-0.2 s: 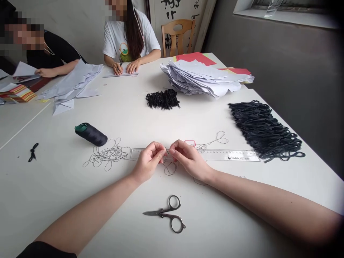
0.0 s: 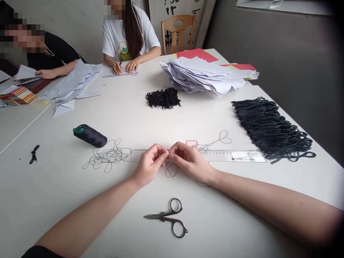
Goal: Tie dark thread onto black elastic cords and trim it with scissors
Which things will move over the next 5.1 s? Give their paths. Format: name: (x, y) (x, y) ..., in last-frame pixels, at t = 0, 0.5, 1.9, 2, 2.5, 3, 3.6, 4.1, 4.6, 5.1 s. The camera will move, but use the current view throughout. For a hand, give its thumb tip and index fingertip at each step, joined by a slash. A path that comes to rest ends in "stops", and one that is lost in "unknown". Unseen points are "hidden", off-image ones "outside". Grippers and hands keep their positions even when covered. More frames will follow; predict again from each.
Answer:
left hand: (168, 152)/(166, 156) (169, 153)/(166, 157) (167, 158)/(166, 162) stops
right hand: (168, 153)/(170, 158) (170, 156)/(173, 158) (170, 159)/(172, 162) (170, 159)/(172, 161) (170, 159)/(172, 161) (170, 160)/(171, 163) (169, 160)/(171, 162) (169, 160)/(171, 163) (170, 158)/(172, 159) (172, 160)/(171, 160)

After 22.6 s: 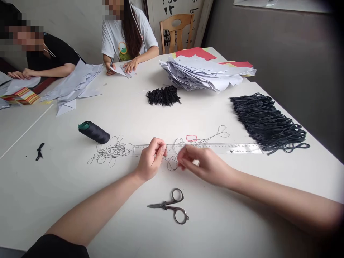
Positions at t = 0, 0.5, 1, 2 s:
right hand: (176, 161)/(177, 157) (172, 148)/(172, 150) stops

